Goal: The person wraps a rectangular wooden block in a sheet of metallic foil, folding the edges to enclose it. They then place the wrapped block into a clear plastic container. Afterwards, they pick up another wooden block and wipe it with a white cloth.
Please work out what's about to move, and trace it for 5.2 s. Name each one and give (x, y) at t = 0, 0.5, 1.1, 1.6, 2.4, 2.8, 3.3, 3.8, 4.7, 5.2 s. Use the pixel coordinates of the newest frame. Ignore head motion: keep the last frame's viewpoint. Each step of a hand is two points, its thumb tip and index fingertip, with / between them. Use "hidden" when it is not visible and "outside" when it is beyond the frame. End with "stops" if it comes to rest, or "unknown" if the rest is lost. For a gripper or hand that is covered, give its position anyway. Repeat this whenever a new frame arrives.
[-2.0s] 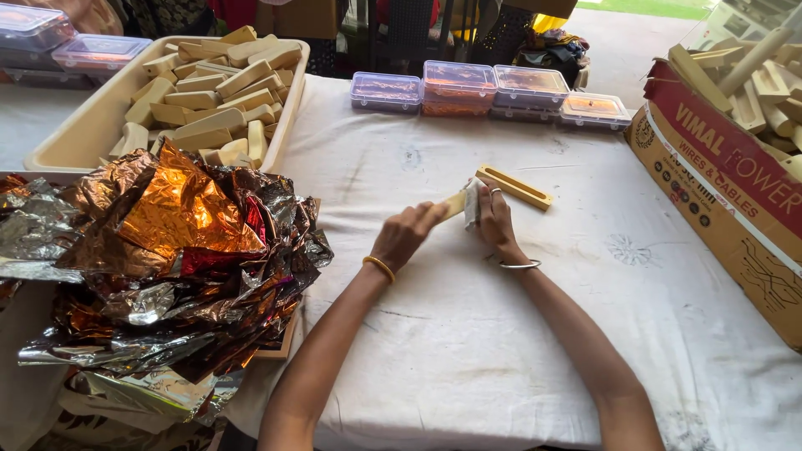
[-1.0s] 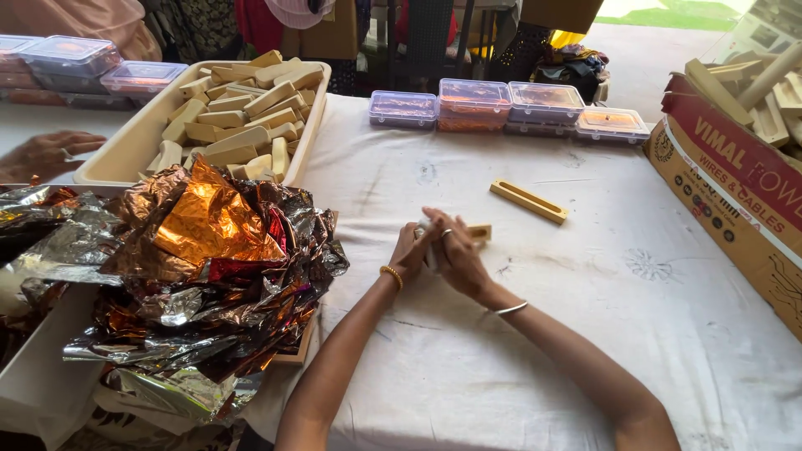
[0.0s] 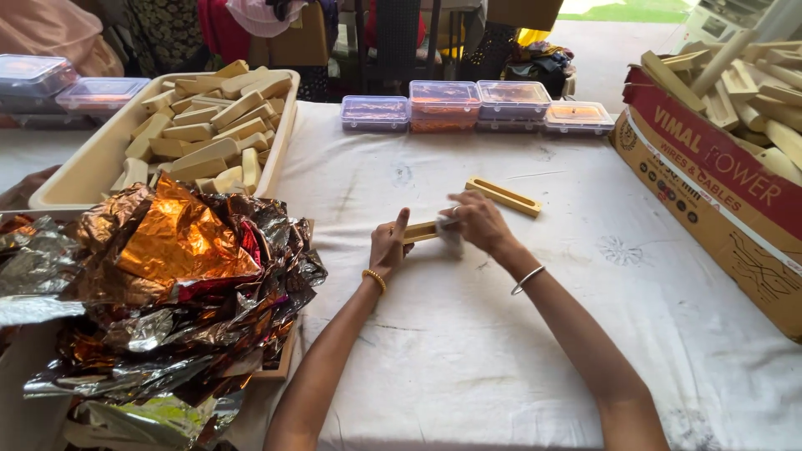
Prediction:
slotted wooden block: (426, 231) (424, 228) (437, 224) (430, 225) (434, 237) (439, 233) (431, 237) (434, 236) (430, 250) (437, 248)
white cloth: (451, 234) (423, 241) (416, 241) (450, 220) (459, 227) (410, 242) (434, 231) (431, 235) (449, 243) (457, 243)
left hand: (405, 207)/(410, 242) (404, 211)/(410, 244) (407, 209)/(411, 239) (417, 216)/(417, 225) (426, 253)/(421, 234) (414, 245)/(409, 214) (421, 254)/(407, 218) (417, 252)/(411, 232) (423, 268)/(423, 236) (425, 267)/(414, 220)
right hand: (445, 220)/(436, 215) (421, 234)/(409, 224) (420, 231)/(420, 223) (450, 216)/(441, 206) (461, 224)/(466, 207) (415, 257)/(404, 246) (429, 252)/(428, 244) (420, 254)/(423, 242) (448, 240)/(450, 225) (450, 247)/(452, 237)

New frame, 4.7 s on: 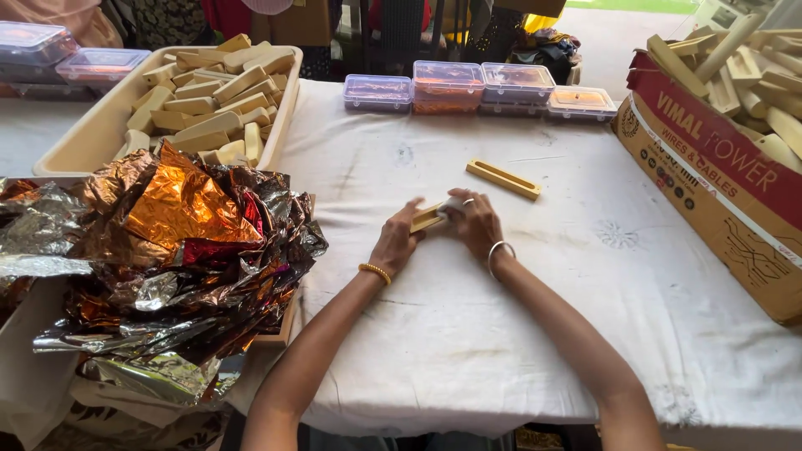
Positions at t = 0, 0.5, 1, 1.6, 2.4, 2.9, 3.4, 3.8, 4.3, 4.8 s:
slotted wooden block: (432, 215) (440, 214) (443, 213) (443, 211) (443, 219) (455, 214) (455, 213) (458, 213) (452, 218) (455, 211)
white cloth: (451, 210) (458, 210) (453, 219) (456, 208) (468, 215) (444, 227) (434, 233) (450, 227) (469, 230) (446, 226)
left hand: (424, 234)/(426, 202) (427, 233)/(418, 185) (428, 234)/(427, 195) (429, 232)/(415, 213) (427, 238)/(418, 224) (422, 225)/(423, 209) (432, 235)/(427, 220) (437, 241)/(428, 219) (435, 238)/(428, 217) (439, 234)/(432, 196)
right hand: (449, 208)/(452, 193) (452, 214)/(454, 204) (446, 222)/(442, 212) (453, 215)/(455, 201) (461, 216)/(464, 202) (440, 228)/(436, 219) (431, 226)/(434, 222) (451, 218)/(455, 213) (462, 213)/(466, 210) (441, 218)/(443, 214)

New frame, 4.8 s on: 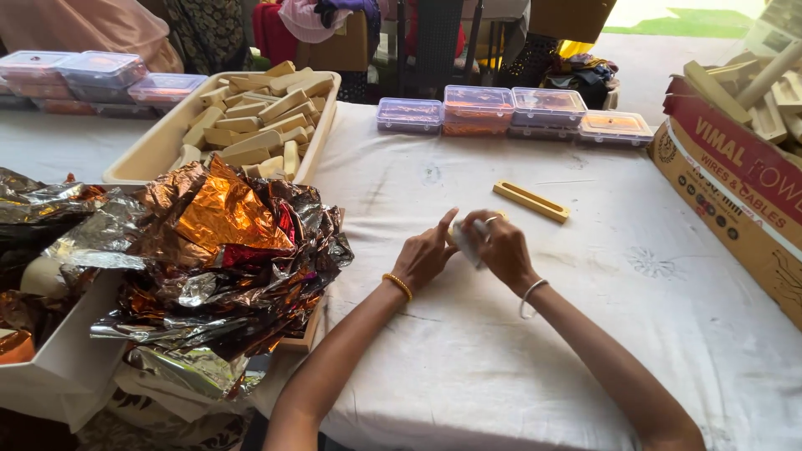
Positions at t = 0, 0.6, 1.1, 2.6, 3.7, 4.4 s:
slotted wooden block: (477, 225) (474, 230) (483, 230) (485, 234) stops
white cloth: (467, 239) (495, 223) (502, 240) (502, 218) (476, 245) (475, 236)
left hand: (461, 248)/(455, 210) (459, 255)/(450, 204) (457, 253)/(460, 221) (456, 255)/(459, 228) (464, 259)/(457, 237) (457, 248)/(458, 234)
right hand: (462, 232)/(465, 228) (486, 233)/(489, 221) (492, 229)/(499, 227) (470, 231)/(484, 236) (465, 241)/(466, 238) (458, 251)/(462, 238)

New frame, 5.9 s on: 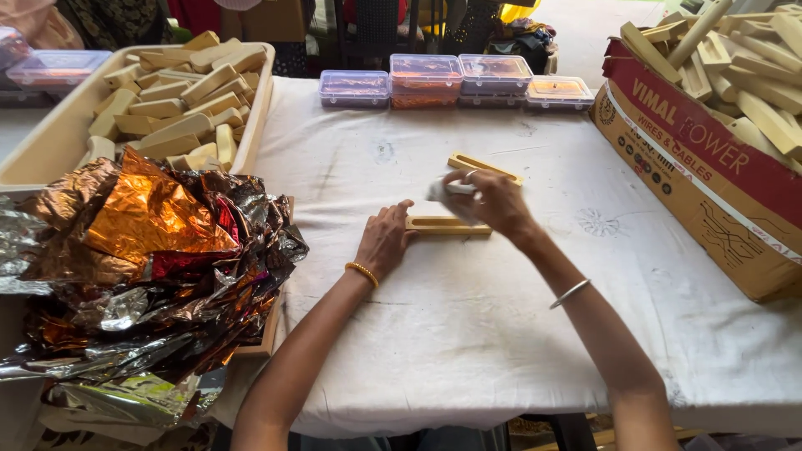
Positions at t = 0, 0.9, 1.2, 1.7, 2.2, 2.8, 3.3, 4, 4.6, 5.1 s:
slotted wooden block: (447, 227) (431, 225) (435, 219) (458, 207) (459, 215) (428, 213) (431, 211) (428, 212) (422, 204) (418, 193)
white cloth: (454, 198) (428, 209) (447, 205) (431, 206) (470, 197) (402, 202) (437, 194) (416, 196) (434, 189) (433, 180)
left hand: (417, 233)/(409, 205) (422, 232)/(408, 198) (423, 234)/(411, 205) (425, 222)/(418, 197) (446, 224)/(437, 202) (401, 224)/(391, 199) (419, 228)/(402, 208) (414, 224)/(400, 206) (414, 217)/(391, 203) (416, 207)/(397, 190)
right hand: (451, 198)/(445, 183) (432, 231)/(439, 212) (458, 204)/(464, 204) (428, 227)/(430, 214) (475, 219)/(487, 199) (402, 223)/(407, 209) (447, 194)/(461, 193) (420, 215)/(430, 198) (434, 204)/(452, 192) (430, 206)/(445, 183)

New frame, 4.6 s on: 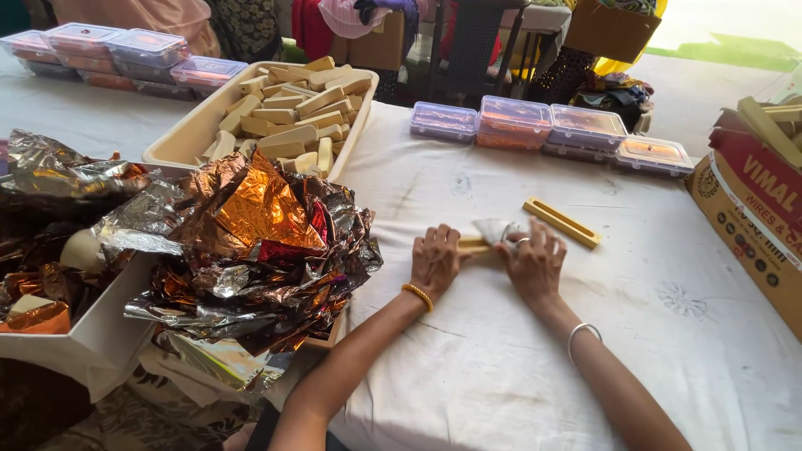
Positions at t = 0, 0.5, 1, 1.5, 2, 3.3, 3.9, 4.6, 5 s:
slotted wooden block: (482, 246) (481, 235) (485, 239) (485, 237) (481, 240) (489, 239) (495, 243) (488, 236) (503, 244)
white cloth: (496, 233) (497, 224) (504, 226) (503, 233) (507, 236) (501, 224) (495, 228) (510, 238) (476, 232)
left hand: (472, 257)/(452, 239) (476, 248)/(460, 228) (481, 263)/(465, 238) (480, 248)/(465, 231) (471, 246)/(463, 234) (466, 246)/(468, 233) (474, 255)/(479, 241) (468, 236)/(466, 241) (476, 252)/(475, 245)
right hand: (494, 248)/(514, 239) (490, 249)/(509, 229) (503, 238)/(514, 229) (503, 242)/(517, 233) (503, 243)/(514, 236) (507, 249)/(517, 227) (502, 249)/(506, 226) (518, 244)/(517, 220) (489, 258)/(484, 231)

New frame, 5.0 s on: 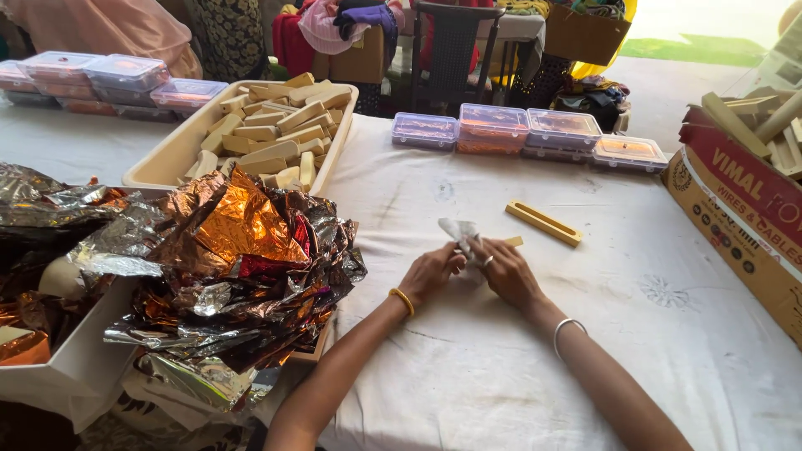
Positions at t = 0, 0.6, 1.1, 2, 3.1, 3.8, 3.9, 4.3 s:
slotted wooden block: (490, 247) (479, 244) (483, 246) (493, 248) (470, 249) (489, 250) (492, 252) (474, 245)
white cloth: (462, 237) (475, 232) (470, 234) (466, 243) (492, 246) (474, 251) (471, 253) (488, 243)
left hand: (464, 257)/(462, 250) (457, 252)/(452, 222) (457, 252)/(449, 220) (465, 262)/(464, 225) (451, 260)/(452, 244) (466, 268)/(461, 231) (461, 267)/(458, 227) (458, 258)/(444, 223)
right hand: (477, 262)/(470, 236) (478, 257)/(479, 226) (475, 262)/(471, 230) (476, 262)/(470, 235) (488, 247)/(496, 224) (472, 272)/(472, 252) (474, 275)/(467, 254) (485, 249)/(493, 236)

